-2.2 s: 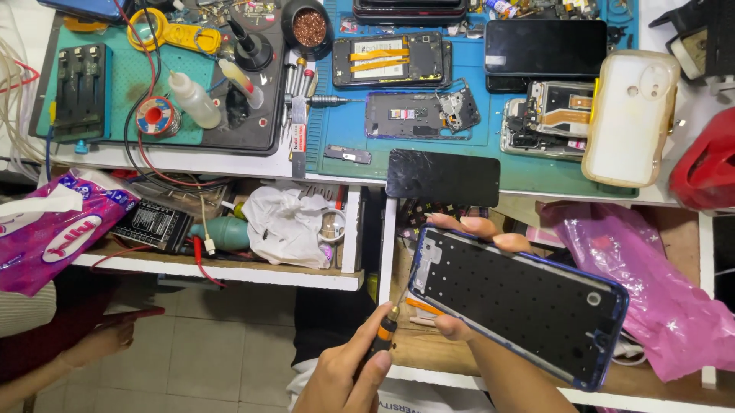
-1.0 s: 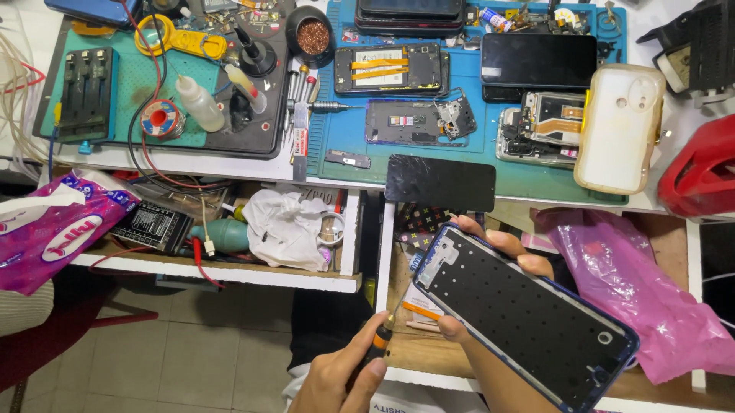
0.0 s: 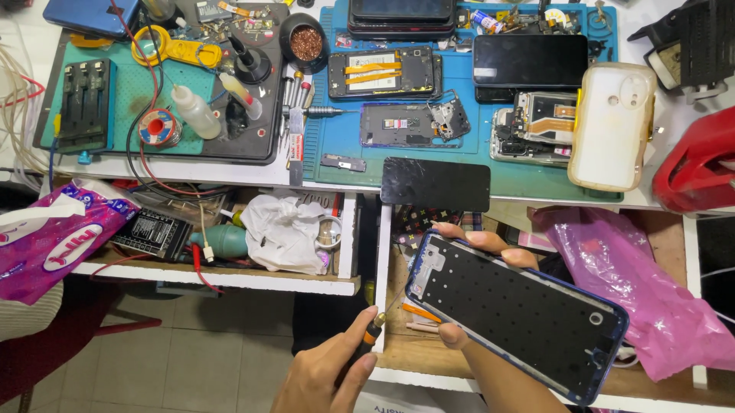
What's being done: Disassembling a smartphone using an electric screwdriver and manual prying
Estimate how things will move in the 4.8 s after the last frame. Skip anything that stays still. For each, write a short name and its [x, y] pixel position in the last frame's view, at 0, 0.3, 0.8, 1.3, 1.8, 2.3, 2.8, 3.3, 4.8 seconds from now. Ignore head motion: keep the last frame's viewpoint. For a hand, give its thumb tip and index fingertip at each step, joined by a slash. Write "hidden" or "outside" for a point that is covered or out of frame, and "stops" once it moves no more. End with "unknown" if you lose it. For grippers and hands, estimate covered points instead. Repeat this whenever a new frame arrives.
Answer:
blue smartphone chassis with orange battery: [516, 314] [516, 314] [500, 255] [445, 262] [429, 278] [436, 277] [432, 277] [425, 286] hidden
orange and black electric screwdriver: [363, 345] [362, 342] [347, 318] [347, 312] [335, 286] [292, 262] [277, 251] [288, 237] hidden
left hand: [368, 353]/[372, 306] [369, 348]/[373, 301] [353, 336]/[349, 291] [355, 322]/[356, 282] [341, 300]/[340, 257] [307, 271]/[314, 236] [282, 257]/[310, 227] [292, 241]/[326, 215] unknown
right hand: [451, 331]/[506, 261] [459, 338]/[505, 261] [503, 292]/[460, 217] [485, 280]/[383, 231] [478, 305]/[366, 257] [494, 261]/[375, 275] [479, 245]/[374, 266] [462, 241]/[371, 301] unknown

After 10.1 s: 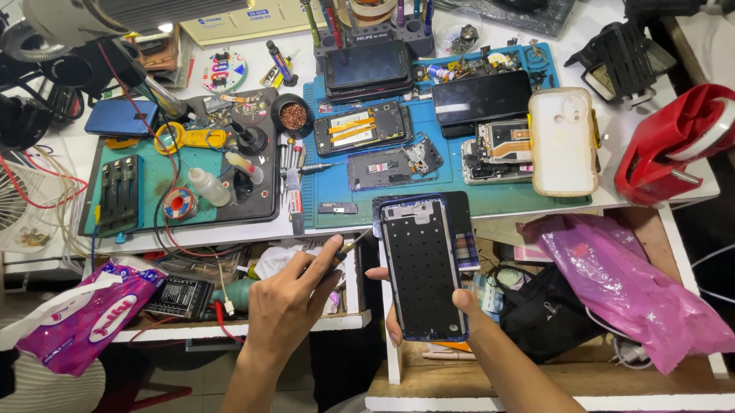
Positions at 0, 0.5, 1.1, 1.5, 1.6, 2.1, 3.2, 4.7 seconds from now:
blue smartphone chassis with orange battery: [423, 270] [421, 269] [416, 275] [450, 231] [447, 225] [418, 221] [505, 218] [370, 283]
orange and black electric screwdriver: [334, 259] [332, 269] [327, 260] [299, 312] [273, 312] [369, 303] [221, 400] [262, 274]
left hand: [340, 272]/[338, 237] [339, 277]/[337, 245] [334, 267]/[331, 235] [294, 295]/[286, 273] [255, 302]/[248, 260] [328, 319]/[326, 252] [272, 394]/[247, 345] [371, 349]/[337, 240]
right hand: [458, 296]/[370, 273] [448, 300]/[370, 267] [444, 311]/[368, 278] [423, 267]/[413, 219] [412, 264]/[429, 207] [418, 263]/[454, 204] [537, 248]/[450, 227] [385, 302]/[387, 245]

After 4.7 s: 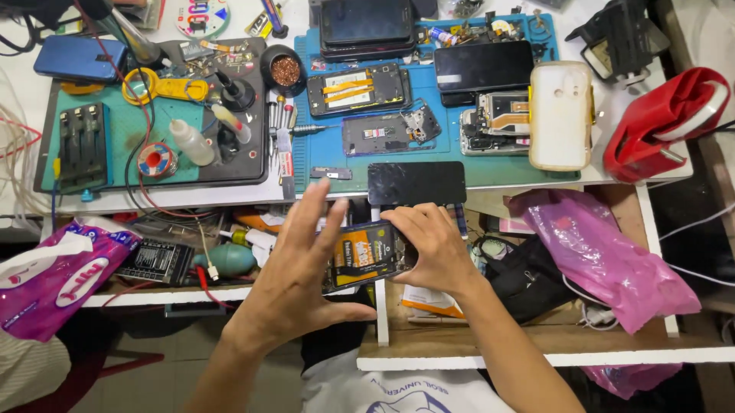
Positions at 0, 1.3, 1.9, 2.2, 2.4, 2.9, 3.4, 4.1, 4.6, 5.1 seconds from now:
blue smartphone chassis with orange battery: [367, 252] [455, 257] [424, 220] [437, 207] [451, 211] [472, 207] [496, 207] [496, 205] [498, 207] [491, 213]
black and silver motherboard cover: [420, 124] [420, 124] [420, 124] [420, 124] [420, 124] [420, 124] [420, 124] [425, 90] [452, 83] [458, 81]
left hand: [373, 317]/[345, 205] [409, 263]/[480, 264] [432, 274]/[429, 223] [448, 261]/[408, 195] [452, 263]/[404, 184] [370, 179]/[367, 148] [400, 116]/[424, 111] [397, 97]/[418, 69] [430, 99]/[434, 70] [412, 115]/[424, 87]
right hand: [381, 272]/[386, 215] [495, 275]/[411, 239] [493, 242]/[414, 197] [439, 254]/[411, 205] [451, 249]/[418, 196] [495, 216]/[443, 177] [532, 211]/[466, 173] [536, 213]/[468, 178] [547, 213]/[462, 182] [544, 221]/[449, 195]

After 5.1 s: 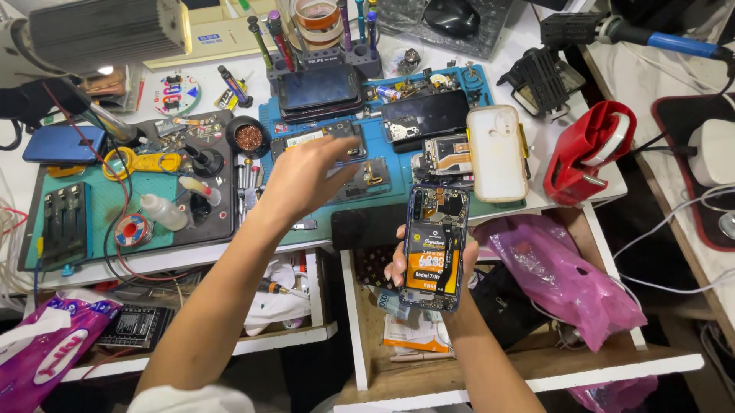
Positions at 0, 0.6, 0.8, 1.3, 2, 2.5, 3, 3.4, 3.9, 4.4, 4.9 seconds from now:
blue smartphone chassis with orange battery: [435, 247] [422, 260] [425, 259] [450, 240] [444, 237] [448, 237] [448, 234] [449, 234] [446, 237] stops
left hand: [351, 168]/[358, 144] [300, 257]/[323, 234] [303, 256]/[320, 229] [321, 204]/[323, 175] [335, 193]/[335, 175] [317, 206]/[322, 177] [317, 202]/[323, 155] [322, 205]/[324, 167] [329, 204]/[332, 185] [328, 193]/[330, 187] [320, 186]/[317, 186]
right hand: [481, 250]/[397, 233] [476, 261]/[381, 253] [478, 257]/[383, 250] [497, 240]/[417, 216] [491, 236]/[416, 216] [494, 237]/[418, 214] [493, 236]/[421, 212] [493, 234]/[421, 210] [490, 235]/[417, 213] stops

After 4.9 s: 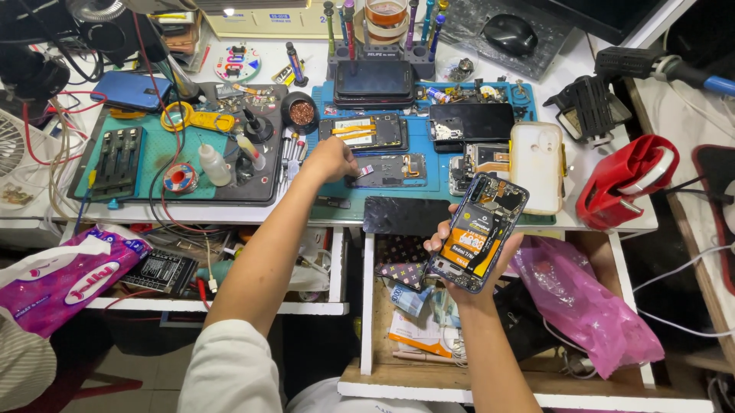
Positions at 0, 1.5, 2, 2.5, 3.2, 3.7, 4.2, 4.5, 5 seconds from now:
blue smartphone chassis with orange battery: [478, 232] [481, 230] [479, 230] [499, 229] stops
small SIM card tray: [364, 171] [342, 162] [334, 170] [326, 179] hidden hidden hidden hidden hidden
small black loudspeaker module: [333, 202] [333, 202] [340, 196] [407, 204] stops
left hand: [359, 170]/[357, 170] [342, 168]/[344, 166] [338, 195]/[336, 192] [402, 198]/[401, 191] [364, 187]/[394, 166] [343, 184]/[362, 183] [362, 187]/[375, 168] [356, 188]/[364, 177] [338, 183]/[355, 162]
right hand: [523, 236]/[454, 206] [525, 235]/[455, 206] [525, 237]/[455, 206] [541, 238]/[474, 203] stops

